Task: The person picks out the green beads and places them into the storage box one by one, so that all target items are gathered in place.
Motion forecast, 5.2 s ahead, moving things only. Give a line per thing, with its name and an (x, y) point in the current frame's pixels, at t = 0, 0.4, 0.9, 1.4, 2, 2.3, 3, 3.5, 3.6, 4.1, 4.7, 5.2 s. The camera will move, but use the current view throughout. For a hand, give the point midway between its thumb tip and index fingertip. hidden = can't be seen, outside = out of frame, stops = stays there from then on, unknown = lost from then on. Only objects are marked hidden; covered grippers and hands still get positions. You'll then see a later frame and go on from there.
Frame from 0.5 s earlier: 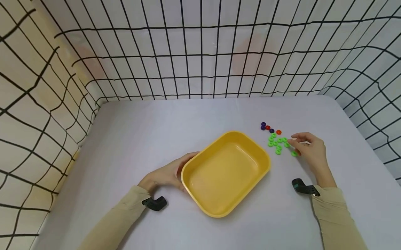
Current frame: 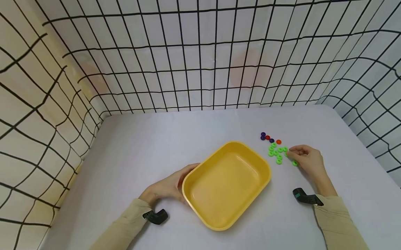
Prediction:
green ring bead: (286, 154) (286, 156) (287, 156) (288, 154) (292, 152) (286, 135) (191, 186) (198, 202) stops
right hand: (291, 150) (291, 154) (291, 154) (292, 152) (295, 149) (288, 135) (194, 184) (199, 199) (199, 199) (198, 199) (243, 133) (288, 143)

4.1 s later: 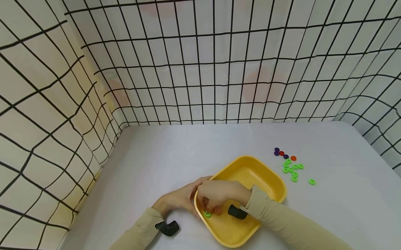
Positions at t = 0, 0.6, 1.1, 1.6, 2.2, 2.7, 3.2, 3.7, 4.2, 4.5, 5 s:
green ring bead: (301, 167) (301, 167) (301, 167) (301, 167) (300, 166) (299, 167) (299, 165) (301, 163) (301, 161) (301, 157) (284, 149)
right hand: (209, 211) (255, 145) (303, 158) (306, 163) (303, 164) (301, 164) (304, 163) (304, 161) (304, 159) (303, 155) (289, 149)

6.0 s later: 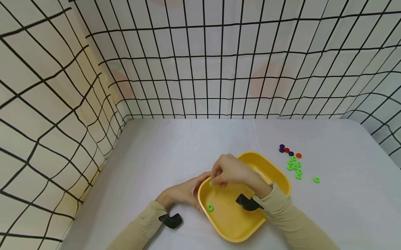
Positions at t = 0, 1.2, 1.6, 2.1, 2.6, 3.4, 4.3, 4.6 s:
green ring bead: (211, 184) (216, 208) stops
right hand: (215, 182) (218, 205) (216, 203) (220, 183) (294, 158) (318, 163) (320, 179) (318, 178)

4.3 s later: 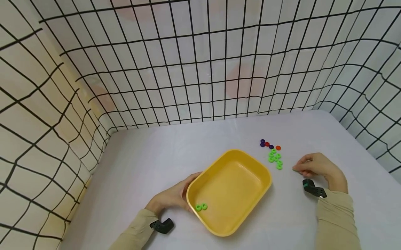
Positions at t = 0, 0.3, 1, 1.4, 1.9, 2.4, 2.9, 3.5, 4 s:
green ring bead: hidden hidden (289, 167) (289, 166) (288, 163) (284, 150) (222, 149) (203, 188) (203, 198)
right hand: (296, 167) (295, 167) (291, 165) (290, 163) (289, 160) (286, 148) (228, 146) (209, 185) (208, 193)

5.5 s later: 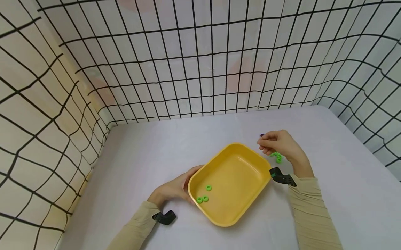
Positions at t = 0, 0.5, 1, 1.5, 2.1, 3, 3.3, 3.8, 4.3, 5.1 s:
green ring bead: hidden (278, 151) (278, 151) (277, 151) (277, 151) (277, 150) (277, 150) (276, 135) (221, 148) (204, 196)
right hand: (260, 143) (283, 144) (281, 148) (280, 149) (281, 148) (280, 148) (281, 147) (279, 132) (224, 146) (206, 192)

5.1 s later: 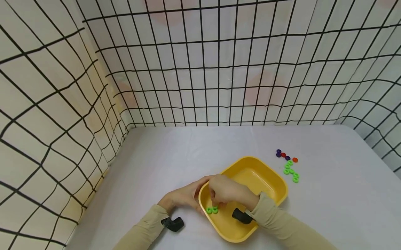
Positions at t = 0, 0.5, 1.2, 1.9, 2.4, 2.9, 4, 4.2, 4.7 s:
green ring bead: (289, 163) (289, 163) (289, 163) (289, 163) (289, 163) (290, 161) (292, 161) (293, 160) (296, 153)
right hand: (218, 203) (218, 202) (263, 151) (297, 153) (296, 157) (294, 160) (297, 160) (298, 159) (300, 151)

